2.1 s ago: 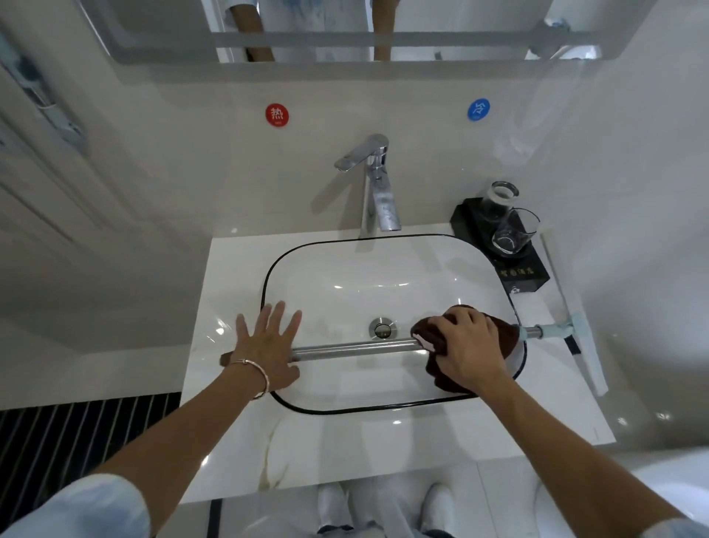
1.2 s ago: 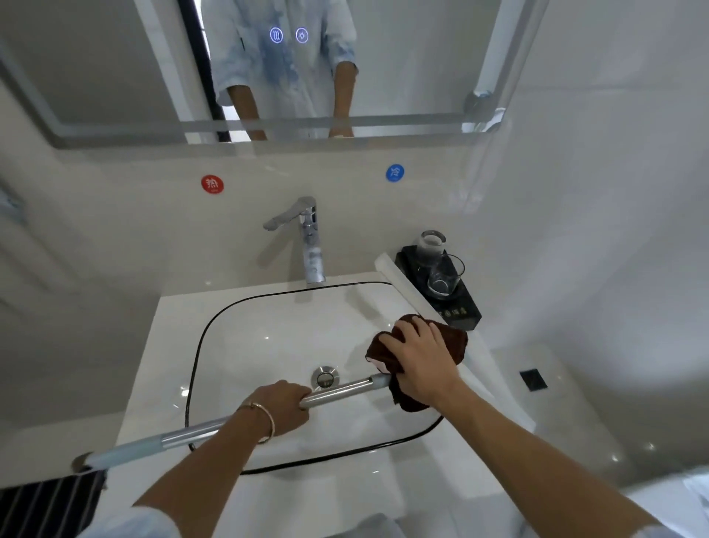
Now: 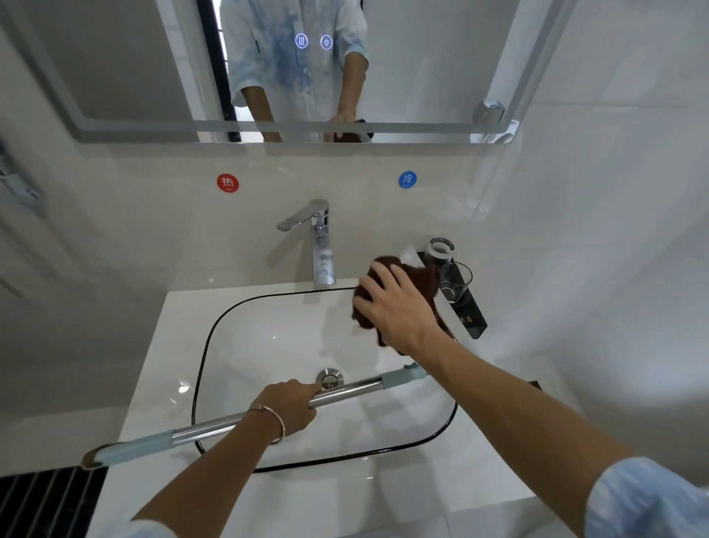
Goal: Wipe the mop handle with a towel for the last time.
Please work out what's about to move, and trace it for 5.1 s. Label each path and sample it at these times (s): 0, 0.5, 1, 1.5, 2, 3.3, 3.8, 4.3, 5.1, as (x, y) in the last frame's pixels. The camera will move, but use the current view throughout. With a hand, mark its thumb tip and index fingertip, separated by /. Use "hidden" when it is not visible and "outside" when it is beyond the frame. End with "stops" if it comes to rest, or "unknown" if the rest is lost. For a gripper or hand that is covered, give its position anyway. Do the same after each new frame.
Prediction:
steel squeegee mop with light blue grip: (305, 403) (309, 396) (298, 411) (299, 408) (301, 416) (258, 410) (249, 413) (255, 414) (265, 419)
dark brown towel: (397, 300) (438, 350) (418, 367) (352, 266) (349, 369) (366, 402) (358, 406) (336, 407) (336, 406)
left hand: (311, 399)/(317, 392) (311, 392)/(319, 383) (297, 409)/(301, 409) (296, 406)/(300, 404) (291, 413)/(291, 411) (262, 408)/(273, 379) (263, 415)/(235, 408) (243, 445)/(225, 429) (254, 443)/(238, 430)
right hand: (383, 321)/(366, 297) (423, 350)/(407, 332) (409, 380)/(390, 356) (371, 267)/(356, 226) (353, 358)/(345, 347) (363, 403)/(359, 363) (341, 393)/(349, 378) (309, 397)/(322, 387) (309, 412)/(325, 388)

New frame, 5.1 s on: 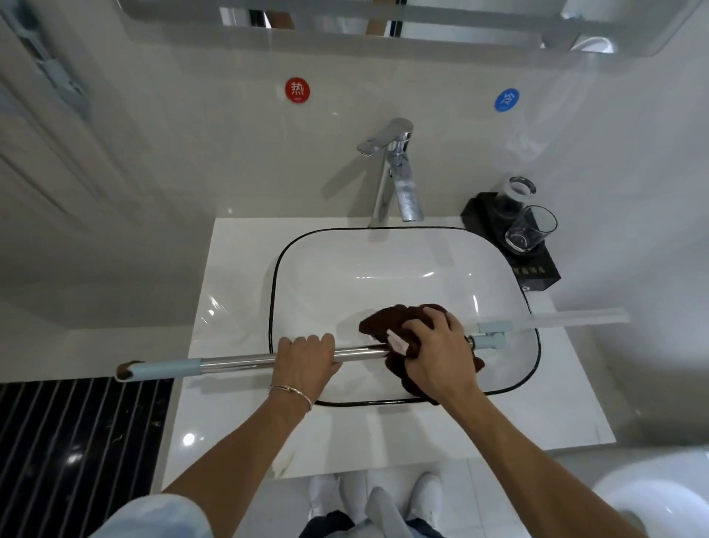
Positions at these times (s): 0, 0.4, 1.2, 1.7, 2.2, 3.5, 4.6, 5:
steel squeegee mop with light blue grip: (338, 355) (336, 351) (321, 347) (320, 347) (324, 343) (339, 343) (371, 333) (373, 332)
dark brown towel: (419, 349) (369, 319) (429, 336) (378, 341) (451, 330) (543, 334) (547, 333) (566, 329)
left hand: (327, 376)/(315, 364) (321, 375)/(310, 363) (311, 369)/(304, 352) (311, 378)/(303, 360) (308, 369)/(306, 354) (413, 331)/(410, 306) (430, 325)/(426, 313) (429, 326)/(425, 315)
right hand: (391, 353)/(404, 331) (377, 315)/(373, 303) (413, 354)/(435, 295) (363, 355)/(355, 319) (413, 341)/(426, 298) (530, 310)/(523, 294) (531, 324)/(524, 297) (553, 325)/(545, 300)

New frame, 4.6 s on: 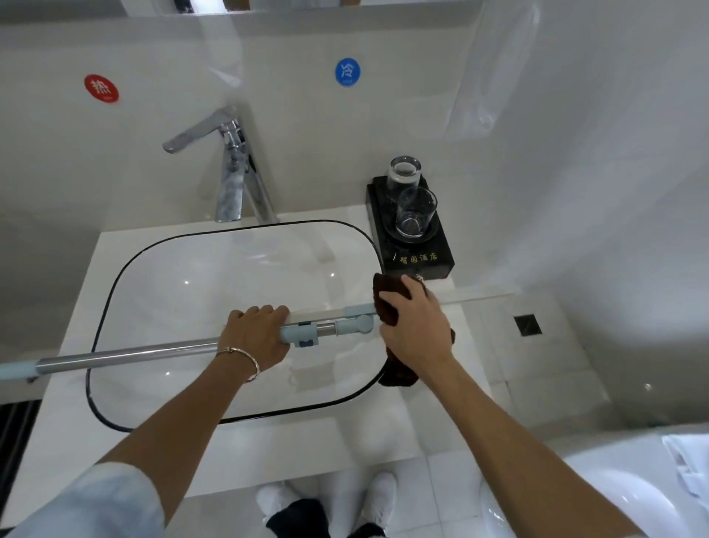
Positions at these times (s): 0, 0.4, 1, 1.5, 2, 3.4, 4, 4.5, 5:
steel squeegee mop with light blue grip: (205, 346) (207, 345) (211, 347) (213, 347) (210, 350) (192, 347) (189, 347) (196, 348) (197, 344)
dark brown towel: (404, 329) (428, 323) (396, 331) (373, 337) (367, 337) (267, 353) (230, 370) (209, 371) (260, 356)
left hand: (283, 331)/(283, 317) (283, 331)/(283, 319) (283, 333)/(283, 321) (286, 331)/(286, 320) (198, 381)/(198, 328) (182, 348)/(180, 345) (185, 348)/(183, 343) (194, 351)/(196, 339) (189, 347)/(189, 344)
right hand: (385, 321)/(382, 291) (412, 320)/(408, 292) (376, 324)/(372, 303) (350, 328)/(344, 308) (331, 331)/(329, 309) (243, 367)/(240, 330) (216, 415)/(207, 371) (200, 369)/(200, 338) (266, 333)/(262, 309)

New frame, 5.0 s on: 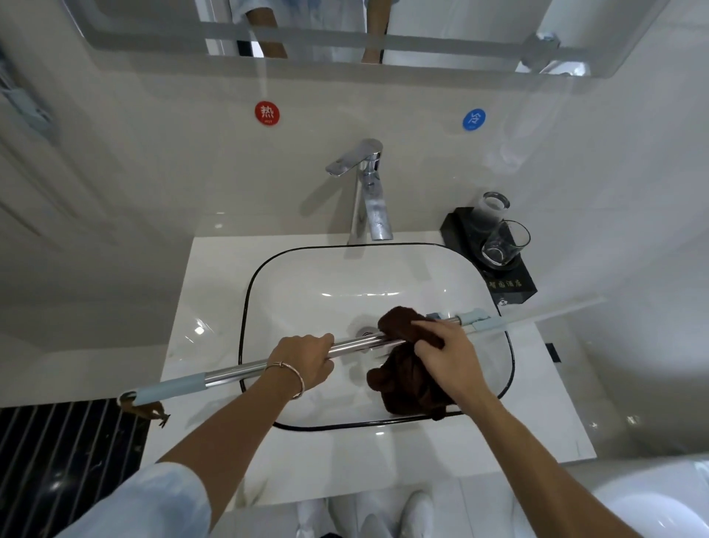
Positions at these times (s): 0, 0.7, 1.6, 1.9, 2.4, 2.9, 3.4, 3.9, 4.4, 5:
steel squeegee mop with light blue grip: (332, 351) (330, 351) (331, 348) (338, 347) (342, 345) stops
dark brown towel: (412, 364) (399, 374) (485, 353) (470, 358) (501, 357) (549, 329) (518, 316) (496, 328) (568, 310) (499, 329)
left hand: (326, 353)/(323, 350) (327, 353)/(323, 350) (421, 363)/(405, 320) (421, 354)/(405, 319) stops
right hand: (418, 343)/(410, 321) (396, 424)/(383, 378) (476, 349)/(470, 322) (454, 354)/(447, 336) (484, 344)/(471, 329) (555, 297)/(541, 279) (509, 319)/(509, 281) (481, 342)/(484, 294) (567, 314)/(567, 283) (495, 324)/(489, 296)

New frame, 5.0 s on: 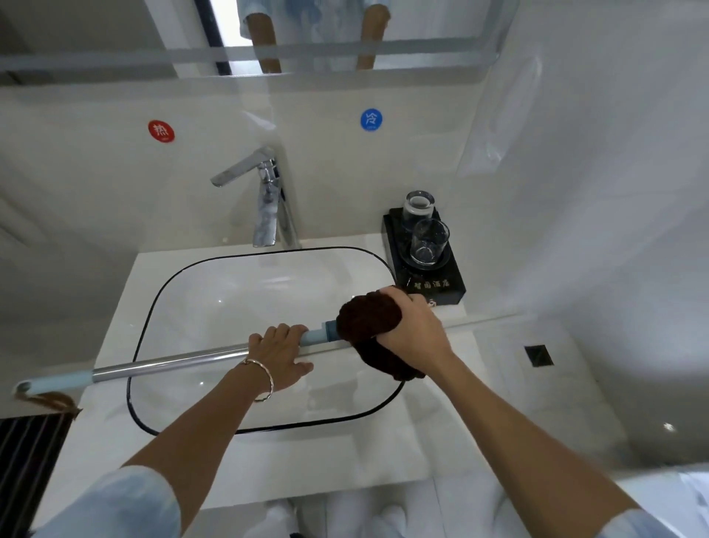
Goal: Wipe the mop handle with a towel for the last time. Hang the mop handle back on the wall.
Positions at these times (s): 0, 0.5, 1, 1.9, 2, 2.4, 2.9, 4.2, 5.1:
steel squeegee mop with light blue grip: (235, 352) (266, 339) (268, 339) (239, 323) (240, 317) (349, 318) (511, 172) (355, 298) hidden
dark brown towel: (379, 331) (370, 333) (355, 330) (133, 358) (126, 352) (226, 341) (484, 359) (397, 446) hidden
left hand: (313, 357)/(306, 324) (332, 360)/(327, 309) (150, 377)/(130, 368) (135, 375)/(121, 373) (137, 363)/(121, 359) (242, 340)/(224, 336) (387, 261)/(358, 287) (134, 349)/(156, 356) unknown
right hand: (372, 326)/(373, 297) (367, 335)/(377, 299) (358, 321)/(371, 304) (159, 359)/(170, 326) (157, 350)/(169, 316) (246, 338)/(252, 295) (456, 348)/(473, 310) (181, 295)/(176, 283) unknown

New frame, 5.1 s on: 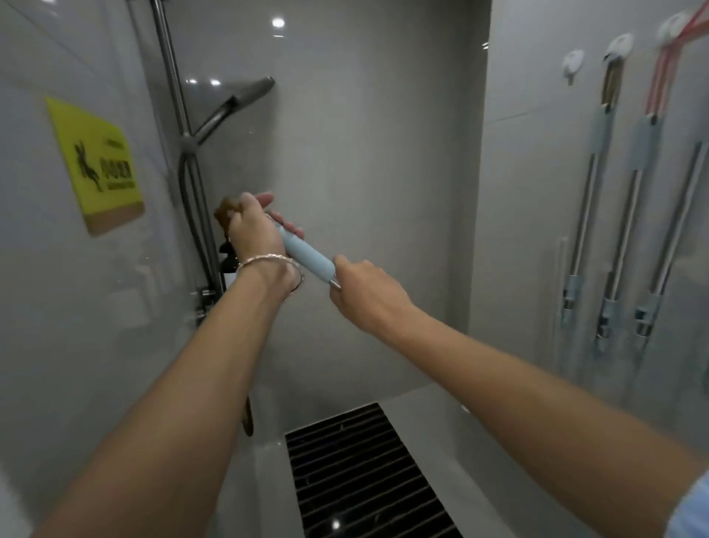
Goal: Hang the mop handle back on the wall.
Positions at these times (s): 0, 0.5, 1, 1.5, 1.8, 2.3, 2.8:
steel squeegee mop with light blue grip: (404, 333) (373, 308) (450, 269) (496, 256) (500, 219) (531, 184) (551, 177)
left hand: (253, 201)/(273, 201) (415, 175)/(427, 197) (509, 188)/(502, 214) (544, 185)/(544, 201) (540, 160)/(541, 178) (554, 87)/(554, 104) (557, 69)/(563, 75)
right hand: (335, 281)/(342, 276) (438, 196)/(421, 224) (500, 184)/(498, 207) (558, 187)/(562, 190) (545, 150)/(543, 153) (569, 77)/(560, 75) (571, 50)/(569, 49)

